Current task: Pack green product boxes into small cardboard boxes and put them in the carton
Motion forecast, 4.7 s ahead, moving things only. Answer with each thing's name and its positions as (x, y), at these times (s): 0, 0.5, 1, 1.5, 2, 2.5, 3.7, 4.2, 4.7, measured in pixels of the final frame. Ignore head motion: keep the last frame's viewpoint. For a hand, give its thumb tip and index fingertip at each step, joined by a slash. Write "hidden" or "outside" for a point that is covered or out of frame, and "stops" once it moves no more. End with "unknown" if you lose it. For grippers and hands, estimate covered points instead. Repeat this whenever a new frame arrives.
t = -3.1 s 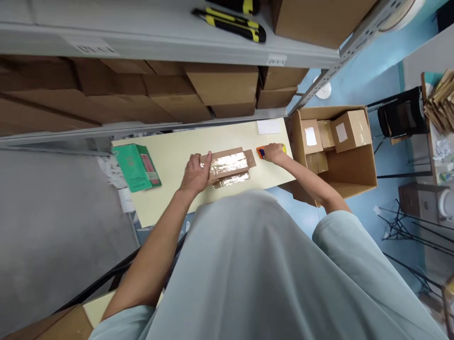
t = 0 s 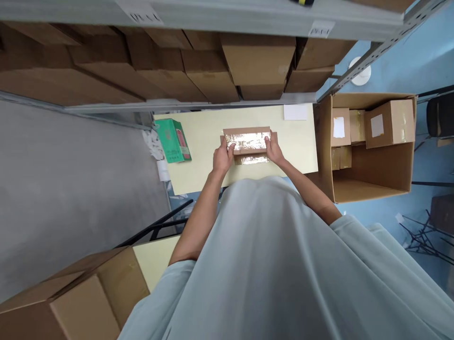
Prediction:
small cardboard box: (248, 144) (239, 134) (244, 148) (245, 156) (245, 151) (246, 156) (114, 330) outside outside
left hand: (235, 143)/(229, 137) (223, 162)/(223, 154) (219, 148)/(219, 143) (220, 161)/(212, 158) (235, 165)/(236, 164) (239, 173)/(241, 168) (152, 319)/(150, 314) outside outside
right hand: (266, 137)/(269, 129) (262, 153)/(264, 139) (265, 134)/(263, 139) (274, 151)/(273, 149) (264, 144)/(255, 138) (266, 144)/(256, 134) (94, 310)/(96, 305) outside unknown

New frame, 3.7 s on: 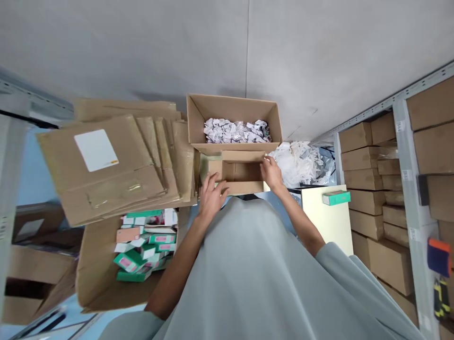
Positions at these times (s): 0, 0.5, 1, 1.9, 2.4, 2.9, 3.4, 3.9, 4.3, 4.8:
small cardboard box: (241, 172) (241, 170) (241, 170) (241, 170) (241, 170) (241, 170) (241, 170) (242, 172) (260, 192) (308, 239)
crumpled paper ball: hidden hidden hidden (250, 167) (248, 166) (248, 166) (250, 168) (252, 171) (271, 192) (314, 244)
crumpled paper wad: hidden hidden hidden hidden hidden (263, 130) (240, 167) (242, 172) (260, 189) (305, 232)
left hand: (227, 188)/(228, 183) (228, 153)/(226, 143) (232, 152)/(233, 143) (232, 156)/(232, 141) (234, 155)/(233, 140) (234, 155)/(232, 140) (207, 161)/(200, 143) (215, 179)/(208, 167) (233, 187)/(232, 176) (292, 216)/(293, 208)
right hand: (263, 164)/(259, 160) (241, 125)/(240, 122) unknown

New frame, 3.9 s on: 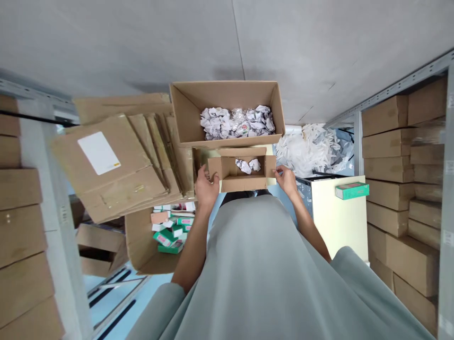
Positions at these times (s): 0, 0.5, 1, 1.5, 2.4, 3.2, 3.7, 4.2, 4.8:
small cardboard box: (243, 168) (262, 191) (315, 239) (348, 251) (358, 251) (357, 251) (357, 251) (353, 247) (345, 245)
green product box: (353, 191) (353, 191) (353, 191) (353, 191) hidden (370, 257) (338, 238) (345, 240) (343, 240)
crumpled paper ball: (254, 165) (274, 190) (321, 243) (351, 259) (356, 253) hidden hidden hidden hidden
crumpled paper wad: (243, 166) (262, 186) (312, 231) (347, 247) (354, 244) hidden hidden hidden hidden
left hand: (216, 175)/(207, 162) (234, 184)/(233, 172) (298, 214)/(300, 204) (342, 229)/(343, 222) unknown
right hand: (273, 170)/(273, 170) (292, 201)/(291, 203) (330, 267)/(323, 266) (356, 276)/(346, 273) (360, 272)/(355, 271) (382, 285)/(407, 285) (345, 257)/(351, 249) (356, 266)/(358, 261) (353, 272)/(347, 270)

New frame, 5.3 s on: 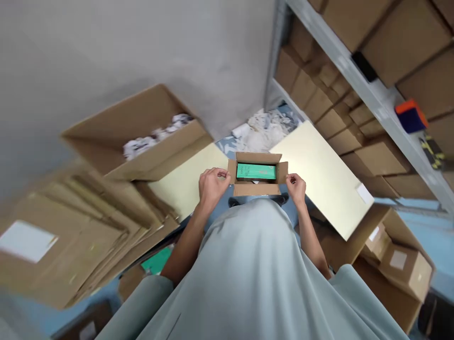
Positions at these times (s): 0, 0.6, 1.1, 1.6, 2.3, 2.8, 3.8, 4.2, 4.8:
small cardboard box: (257, 175) (176, 177) (178, 174) (178, 174) (178, 174) (178, 174) (178, 174) (178, 174) (173, 175)
green product box: (256, 172) (175, 175) (175, 169) stops
clear plastic wrap piece: hidden (151, 135) (151, 135) (142, 133) (123, 127) (148, 167) (178, 173) (183, 174) (178, 174)
left hand: (227, 174)/(228, 176) (141, 196)/(147, 198) (147, 167)/(125, 152) (151, 166)/(133, 150) (125, 143)/(98, 134) (111, 169)/(128, 169) (166, 179)/(171, 174) (171, 180)/(182, 179) (144, 189)/(143, 189)
right hand: (287, 176)/(286, 179) (204, 159)/(207, 162) (150, 130)/(154, 132) unknown

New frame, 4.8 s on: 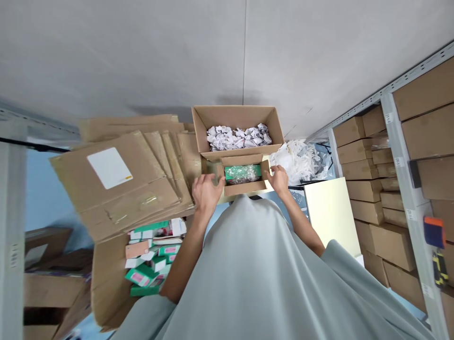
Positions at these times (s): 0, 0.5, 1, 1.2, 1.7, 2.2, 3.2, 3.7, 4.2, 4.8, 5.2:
orange and blue tape dispenser: (434, 232) (434, 232) (434, 232) (434, 232) (434, 232) (434, 232) (434, 232) (434, 232) (434, 232) (423, 221) (424, 227)
small cardboard box: (243, 176) (268, 189) (326, 224) (338, 233) (342, 230) (341, 228) (338, 228) (339, 228) (349, 228) stops
green product box: (243, 172) (269, 184) (325, 221) (337, 230) (342, 228) (342, 228) hidden hidden hidden hidden hidden
clear plastic wrap piece: (244, 176) (268, 189) (323, 223) (335, 231) (340, 229) (340, 229) hidden hidden hidden hidden hidden
left hand: (222, 177)/(218, 175) (247, 183)/(246, 186) (315, 211)/(311, 212) (330, 217)/(327, 217) (341, 225)/(337, 223) (335, 229)/(334, 227) (336, 217)/(334, 218) (338, 216)/(335, 217) (354, 217)/(353, 220) (413, 220)/(411, 222) (399, 224)/(399, 226)
right hand: (267, 171)/(268, 169) (291, 196)/(289, 198) (338, 242)/(333, 243) (345, 251)/(341, 251) (342, 241)/(339, 240) (335, 242)/(336, 238) (342, 243)/(342, 240) (343, 244)/(343, 240) (376, 233)/(375, 233) (412, 221)/(418, 221) (409, 226)/(412, 226)

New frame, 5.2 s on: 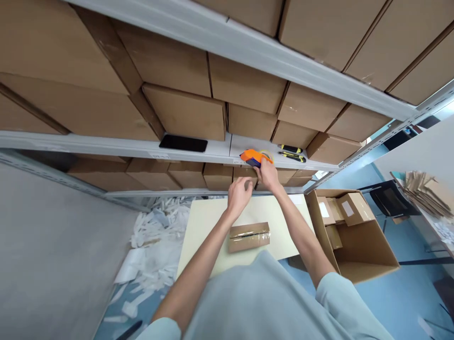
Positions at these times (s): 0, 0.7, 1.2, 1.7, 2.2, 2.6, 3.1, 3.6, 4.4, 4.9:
orange and blue tape dispenser: (256, 159) (248, 240) (254, 249) (258, 250) (251, 253) (246, 259) (265, 237) (262, 232) (264, 234) (265, 236)
small cardboard box: (249, 237) (249, 237) (249, 237) (249, 237) (249, 237) (249, 237) (249, 237) (249, 237) (251, 236) (259, 235)
left hand: (249, 184)/(253, 181) (243, 253)/(244, 251) (232, 252)/(238, 239) (232, 257)/(244, 249) (229, 258)/(233, 258) (227, 260)/(229, 263) (219, 241)/(217, 245) (222, 241)/(221, 243) (250, 248)/(238, 235) (251, 249)/(243, 223)
right hand: (255, 168)/(257, 162) (245, 247)/(247, 242) (253, 264)/(257, 253) (260, 259)/(259, 252) (251, 269)/(256, 258) (249, 276)/(253, 265) (266, 243)/(272, 241) (263, 241)/(269, 238) (262, 243)/(269, 239) (261, 246)/(269, 242)

